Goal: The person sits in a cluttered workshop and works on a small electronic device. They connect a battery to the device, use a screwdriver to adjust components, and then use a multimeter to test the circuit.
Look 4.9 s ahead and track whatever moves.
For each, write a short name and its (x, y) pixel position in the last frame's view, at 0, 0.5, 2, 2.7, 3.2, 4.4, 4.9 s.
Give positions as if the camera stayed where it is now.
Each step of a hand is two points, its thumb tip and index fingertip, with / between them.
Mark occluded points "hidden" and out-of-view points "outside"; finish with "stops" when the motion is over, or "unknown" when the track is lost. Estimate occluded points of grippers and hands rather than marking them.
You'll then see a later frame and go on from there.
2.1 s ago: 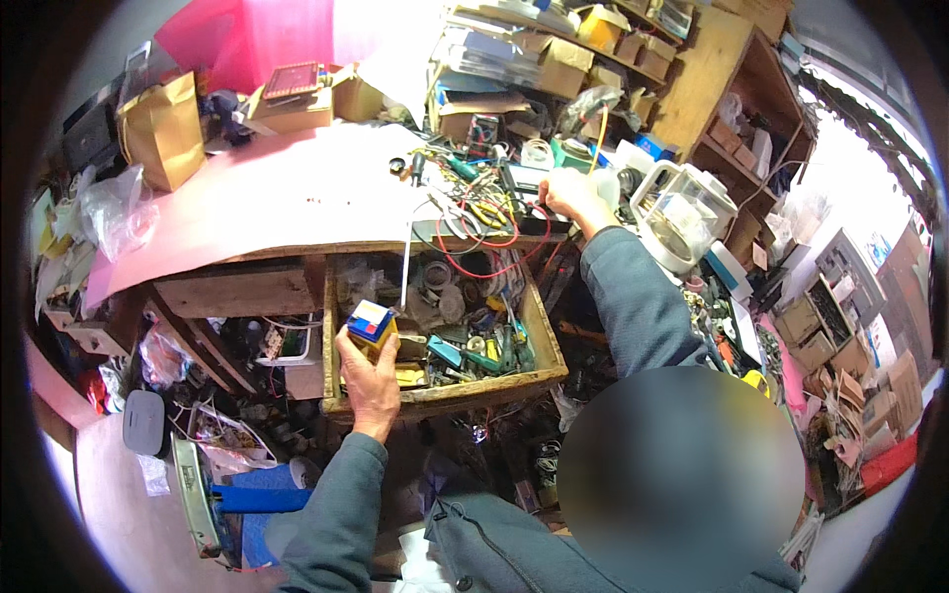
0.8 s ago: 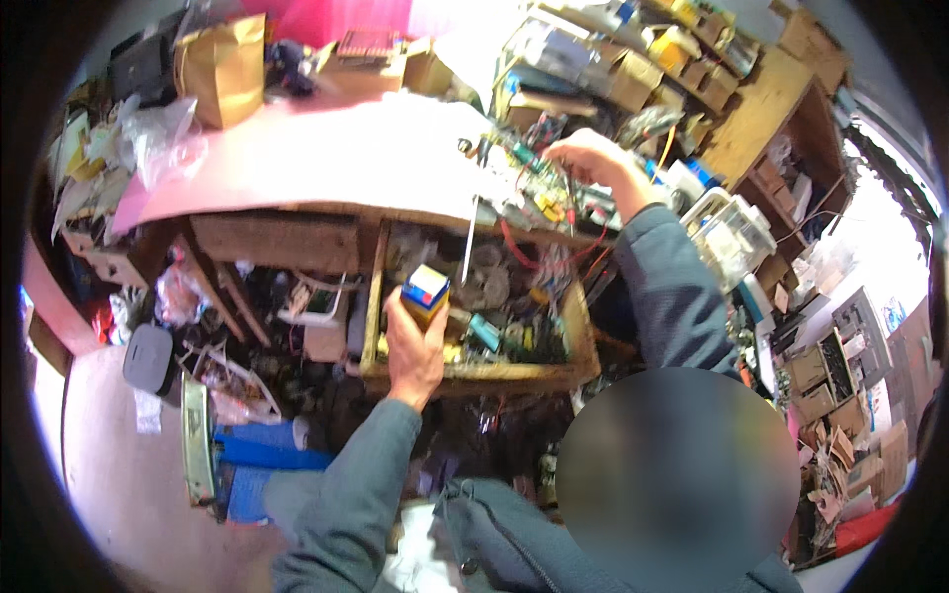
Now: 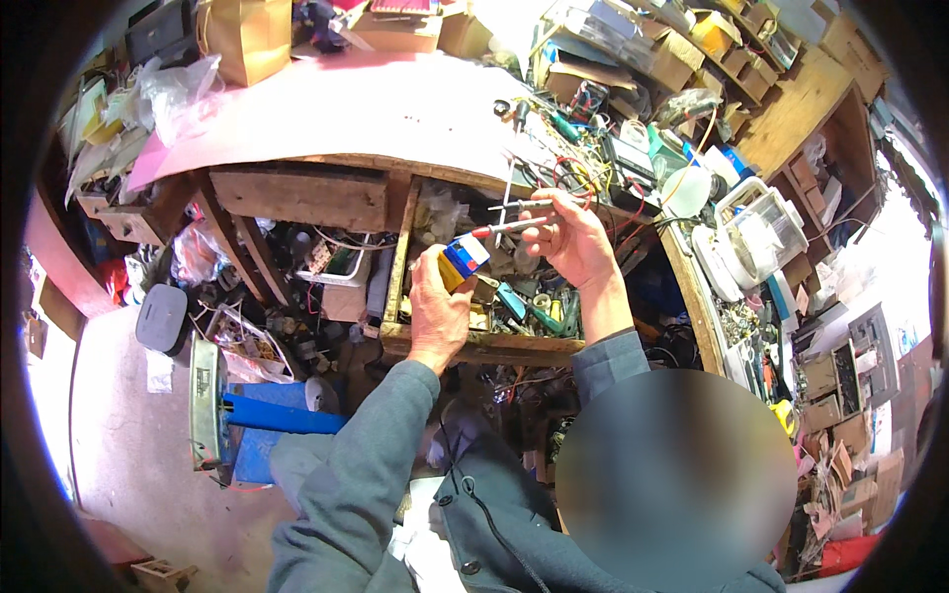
yellow and blue battery: (461, 261) (467, 265) (458, 266) (467, 269) (454, 271) (482, 276) (480, 278)
red and black multimeter probes: (519, 216) (534, 245) (555, 241) hidden hidden (572, 258) (548, 272)
left hand: (471, 280)/(446, 248) (473, 283)/(455, 250) (469, 283)/(457, 251) (468, 288)/(459, 253) (463, 290)/(454, 255) (481, 297)/(476, 262) (484, 300)/(476, 264)
right hand: (562, 198)/(539, 196) (543, 220)/(534, 224) (556, 214)/(553, 237) (644, 182)/(650, 190) (611, 170)/(637, 176) (582, 232)/(572, 241) (557, 252)/(547, 259)

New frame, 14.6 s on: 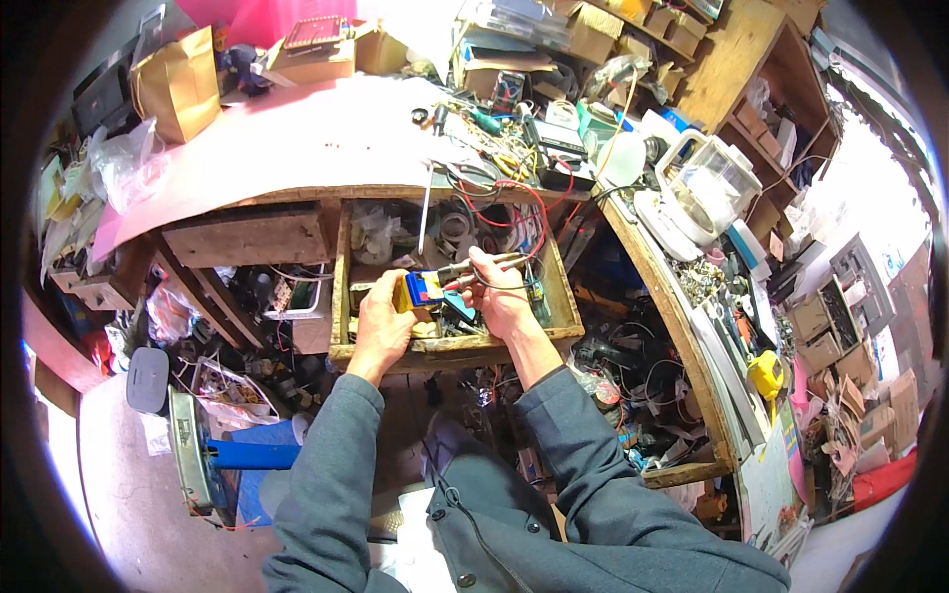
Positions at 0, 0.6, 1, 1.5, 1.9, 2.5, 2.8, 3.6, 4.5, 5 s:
yellow and blue battery: (418, 289) (401, 280) (400, 271) (401, 270) (397, 269) (400, 127) (407, 127) (385, 136) stops
red and black multimeter probes: (477, 270) (483, 273) (498, 273) (491, 278) (485, 283) (470, 295) (470, 295) hidden hidden hidden
blue platform scale with steel display housing: (190, 452) (190, 452) (190, 452) (190, 452) (190, 452) (190, 452) (190, 452) (190, 452) (209, 422) (215, 424)
left hand: (418, 314)/(410, 279) (408, 298)/(386, 270) (414, 288)/(378, 262) (412, 288)/(379, 261) (410, 289)/(377, 260) (403, 287)/(395, 273) (409, 289)/(405, 278) (430, 330)/(425, 319) (209, 502)/(224, 475) (215, 501)/(219, 478)
right hand: (474, 250)/(470, 265) (477, 257)/(473, 264) (511, 269)/(537, 246) (401, 288)/(418, 212) (389, 283)/(394, 206) (394, 115)/(422, 67) (396, 115)/(422, 75) (258, 358)/(233, 327) (335, 351)/(330, 341) (331, 356)/(329, 345)

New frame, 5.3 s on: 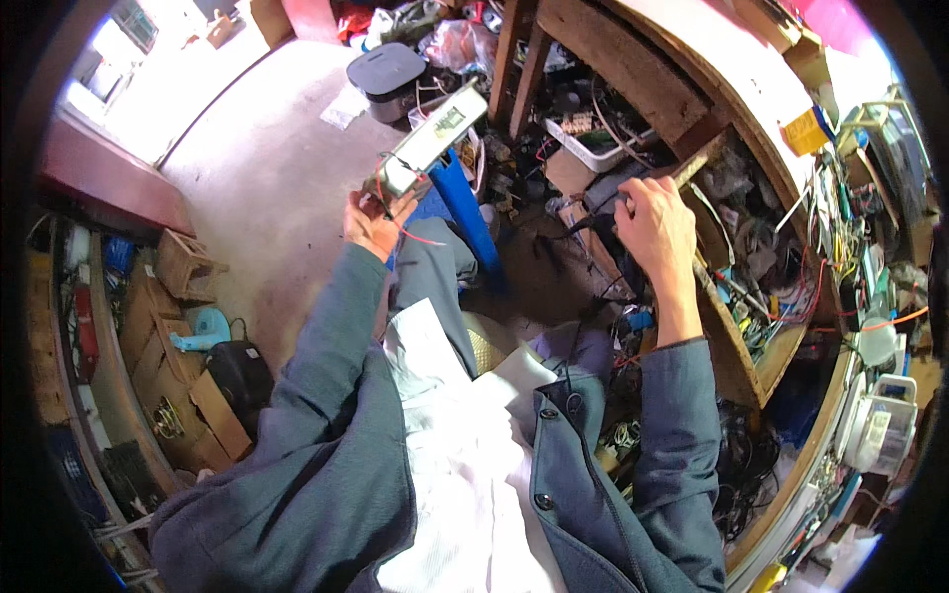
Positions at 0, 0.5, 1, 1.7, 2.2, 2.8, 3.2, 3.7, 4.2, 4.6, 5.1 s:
blue platform scale with steel display housing: (432, 139) (453, 157) (504, 194) (544, 241) (538, 234) (544, 232) (555, 245) (565, 263) (602, 282) stops
wooden tool drawer: (746, 264) (746, 264) (746, 264) (746, 264) (746, 264) (741, 267) (740, 270) (746, 244) stops
scale's wired front panel: hidden hidden hidden (449, 246) (443, 246) (449, 249) (462, 244) (476, 242) (514, 241) stops
left hand: (353, 190)/(386, 178) (364, 198)/(394, 185) (423, 221)/(451, 213) (474, 265)/(503, 262) (472, 260)/(494, 250) (477, 260)/(495, 249) (483, 266)/(503, 255) (501, 289)/(519, 275) (543, 308)/(550, 292) (550, 306)/(561, 290) (555, 303)/(567, 289)
right hand: (624, 202)/(630, 193) (618, 199)/(625, 187) (618, 192)/(629, 184) (619, 189)/(631, 186) (645, 186)/(646, 176) (644, 213)/(675, 232) (665, 196)/(697, 221) (683, 173)/(711, 195) (675, 174)/(704, 193) (678, 182)/(704, 197) (694, 184)/(718, 202)

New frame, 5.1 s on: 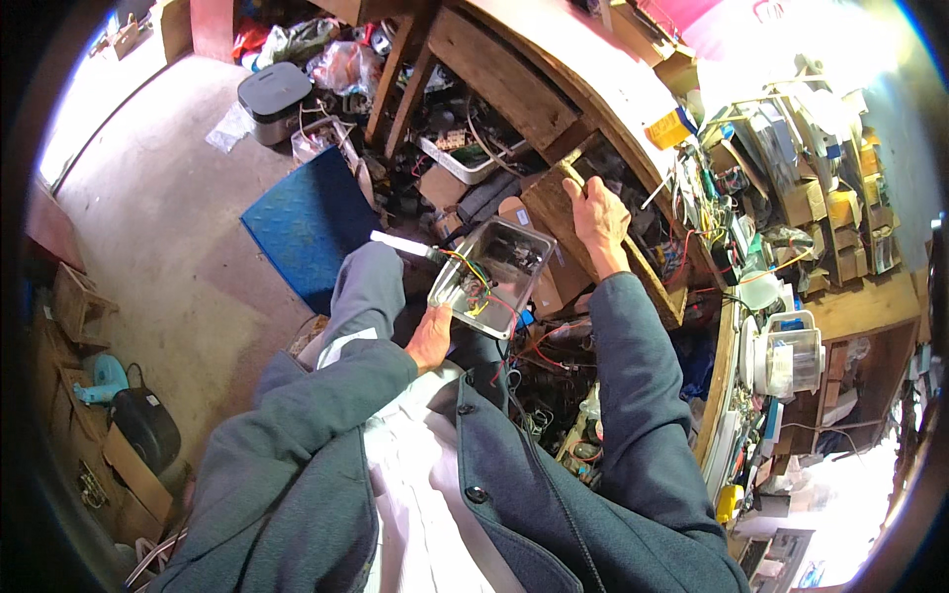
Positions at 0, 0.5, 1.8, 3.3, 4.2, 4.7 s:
scale's wired front panel: (406, 246) (411, 275) (406, 278) (411, 282) (411, 282) (420, 271)
left hand: (447, 303)/(454, 291) (453, 305)/(460, 289) (443, 304)/(451, 290) (252, 223)/(268, 235) (276, 262)/(269, 266) (391, 269)/(401, 286)
right hand: (566, 183)/(589, 196) (577, 183)/(600, 198) (564, 203)/(589, 215) (558, 196)/(582, 212) (566, 203)/(591, 221) (563, 202)/(588, 219)

